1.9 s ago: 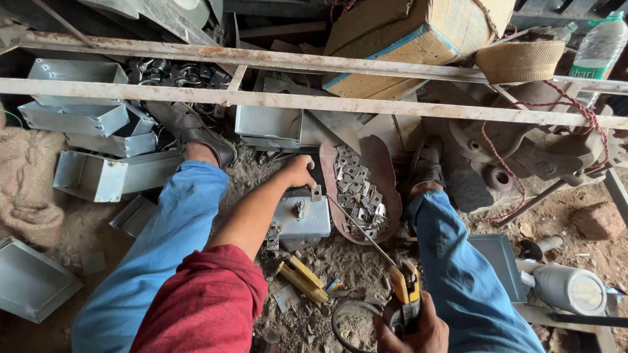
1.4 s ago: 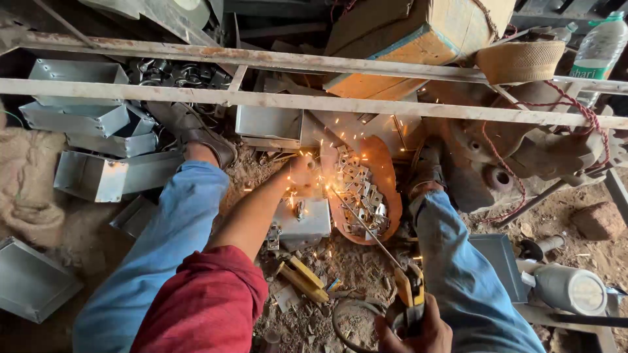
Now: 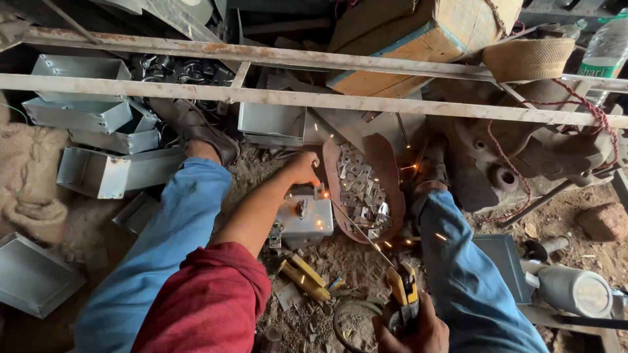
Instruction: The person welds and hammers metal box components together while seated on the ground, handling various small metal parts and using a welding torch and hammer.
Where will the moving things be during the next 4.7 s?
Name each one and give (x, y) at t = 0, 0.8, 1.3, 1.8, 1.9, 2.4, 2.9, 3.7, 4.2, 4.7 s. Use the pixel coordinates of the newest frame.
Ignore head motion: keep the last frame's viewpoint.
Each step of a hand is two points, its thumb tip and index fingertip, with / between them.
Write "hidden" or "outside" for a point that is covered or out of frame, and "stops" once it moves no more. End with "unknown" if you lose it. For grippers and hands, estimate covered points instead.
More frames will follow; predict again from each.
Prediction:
yellow and black welding electrode holder: (405, 294) (406, 296) (414, 291) (409, 288) (409, 289) (368, 292) (366, 297) (361, 300) (359, 300) (368, 296)
left hand: (315, 179)/(315, 167) (316, 178)/(316, 163) (314, 183)/(313, 165) (314, 181)/(311, 167) (314, 165)/(311, 160) (348, 350)/(370, 312) outside/(371, 332) outside/(369, 333) outside/(367, 344) outside/(370, 342)
right hand: (378, 322)/(401, 282) (379, 323)/(405, 272) (385, 314)/(407, 282) (381, 312)/(402, 279) (378, 310)/(401, 281) (350, 319)/(371, 284) (345, 327)/(369, 283) (352, 331)/(365, 294) (349, 331)/(362, 292) (347, 327)/(376, 288)

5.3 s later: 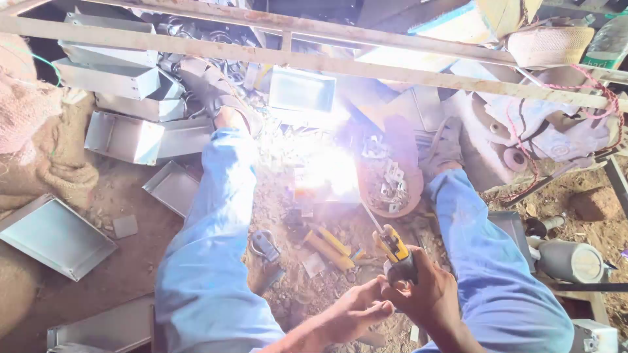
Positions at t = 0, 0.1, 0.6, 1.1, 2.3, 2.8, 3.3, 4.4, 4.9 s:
yellow and black welding electrode holder: (397, 255) (396, 254) (420, 257) (422, 265) (418, 259) (418, 257) (427, 263) (471, 263) (423, 195)
left hand: (391, 306)/(399, 292) (392, 305)/(401, 293) (389, 308)/(407, 304) (390, 316)/(406, 303) (392, 311)/(404, 296) (392, 314)/(406, 301) (391, 318)/(408, 299) outside (382, 346)/(378, 348)
right hand: (384, 281)/(401, 258) (384, 282)/(401, 257) (394, 280)/(418, 262) (395, 288)/(419, 274) (392, 284)/(416, 271) (395, 284)/(418, 269) (396, 285)/(420, 270) (466, 289)/(449, 270) (426, 187)/(414, 192)

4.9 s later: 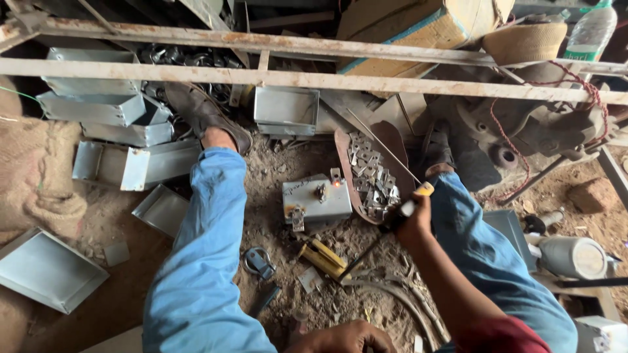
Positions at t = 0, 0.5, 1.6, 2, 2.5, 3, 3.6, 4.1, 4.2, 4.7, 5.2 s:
yellow and black welding electrode holder: (412, 203) (384, 186) stops
metal box with welded tabs: (316, 201) (316, 201) (313, 201) (312, 197) (339, 200) (336, 251) (376, 316) outside outside hidden hidden
left hand: outside (377, 339)/(369, 346) (273, 185)/(267, 195) (268, 190)/(269, 197) (328, 185)/(328, 186) (344, 234)/(340, 237) (373, 293)/(369, 300) (321, 254)/(323, 241) (265, 255)/(268, 242) (196, 263)/(197, 252) (174, 275)/(168, 260)
right hand: (415, 194)/(404, 200) (395, 198)/(391, 195) (375, 274)/(369, 259) (376, 273)/(370, 259) (402, 272)/(399, 257) (391, 270)/(398, 229) (388, 307)/(377, 245) (603, 350)/(614, 292) (614, 303)/outside (583, 264)/(598, 243) (559, 337)/(558, 315)

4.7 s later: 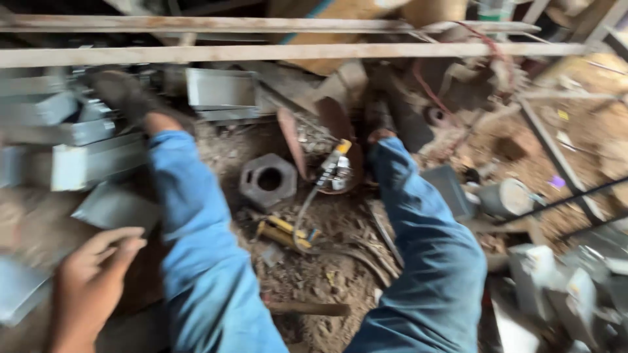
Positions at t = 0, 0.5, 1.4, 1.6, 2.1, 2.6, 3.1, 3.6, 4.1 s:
plain open sheet-metal box: (115, 336) (115, 336) (77, 285) (48, 228) (248, 158) (225, 145) (263, 168) (255, 162) (253, 164)
metal-handled ball-peen hammer: (381, 226) (381, 226) (381, 226) (370, 205) (371, 207) (370, 201) (371, 205) (366, 149) (368, 132)
left hand: (130, 244)/(133, 235) (126, 266)/(118, 254) (53, 277)/(39, 285) (32, 225)/outside (232, 159)/(229, 150) (215, 138)/(215, 137) (247, 167)/(246, 153) (255, 172)/(245, 144) (244, 152)/(245, 148)
right hand: (500, 194)/(512, 175) (480, 258)/(479, 240) (394, 255)/(395, 240) (360, 220)/(361, 221) (365, 213)/(367, 214) (357, 213)/(367, 214) (363, 207)/(366, 205) (360, 176)/(351, 181) (347, 165)/(337, 180)

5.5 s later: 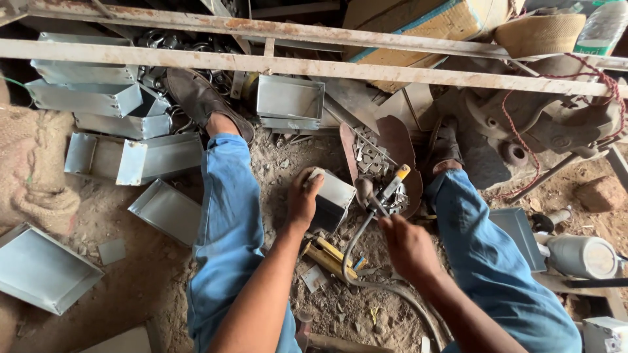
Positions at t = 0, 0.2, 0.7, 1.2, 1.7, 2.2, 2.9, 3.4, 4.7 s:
plain open sheet-metal box: (331, 197) (330, 199) (333, 200) (333, 198) (330, 198) (331, 202) (324, 202) (321, 209) (324, 190)
metal-handled ball-peen hammer: (374, 201) (415, 174) (383, 200) (377, 198) (379, 206) (372, 202) (405, 243) (407, 232) (382, 192)
left hand: (318, 178)/(322, 175) (318, 177)/(322, 177) (319, 177)/(324, 174) (318, 174)/(323, 172) (316, 176)/(321, 175) (316, 177)/(321, 176) (327, 202)/(315, 173) (340, 200)/(333, 163) (319, 162)/(312, 162)
right hand: (389, 217)/(389, 232) (418, 203)/(407, 220) (392, 212)/(393, 232) (393, 223)/(394, 244) (387, 232)/(388, 250) (388, 227)/(388, 244) (414, 264)/(414, 284) (414, 252)/(413, 272) (385, 216)/(393, 229)

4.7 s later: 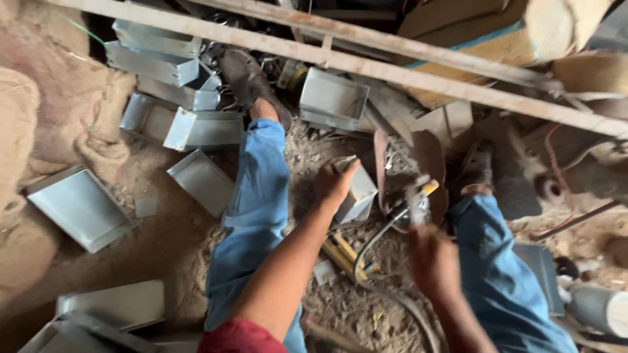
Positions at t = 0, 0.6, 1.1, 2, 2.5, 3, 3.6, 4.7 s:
metal-handled ball-peen hammer: (413, 201) (437, 195) (446, 197) (405, 188) (407, 208) (422, 245) (416, 241) (392, 206)
left hand: (356, 159)/(348, 159) (360, 156)/(353, 157) (358, 155)/(351, 155) (358, 154)/(351, 153) (355, 157)/(341, 147) (361, 190)/(359, 186) (363, 196)/(361, 198) (358, 170)/(346, 178)
right hand: (412, 224)/(417, 240) (429, 228)/(421, 237) (428, 215)/(417, 232) (406, 212)/(399, 235) (413, 232)/(411, 255) (427, 268)/(424, 290) (424, 265)/(423, 287) (402, 224)/(398, 240)

